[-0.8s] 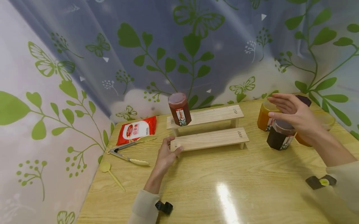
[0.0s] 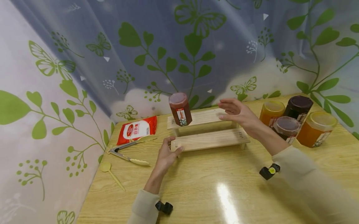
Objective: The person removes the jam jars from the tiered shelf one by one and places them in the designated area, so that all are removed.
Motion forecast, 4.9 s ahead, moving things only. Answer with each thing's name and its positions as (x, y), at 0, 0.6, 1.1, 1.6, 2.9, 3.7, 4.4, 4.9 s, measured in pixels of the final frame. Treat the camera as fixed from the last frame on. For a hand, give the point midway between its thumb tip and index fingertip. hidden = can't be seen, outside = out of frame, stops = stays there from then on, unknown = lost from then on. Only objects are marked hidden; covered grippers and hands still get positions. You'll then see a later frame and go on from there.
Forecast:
red jam jar with pale lid: (180, 110) (180, 110) (180, 109) (180, 108) (204, 112) (224, 115) (273, 104) (315, 109)
right hand: (218, 108) (197, 108) (184, 110) (178, 110) (200, 114) (220, 116) (264, 107) (304, 107)

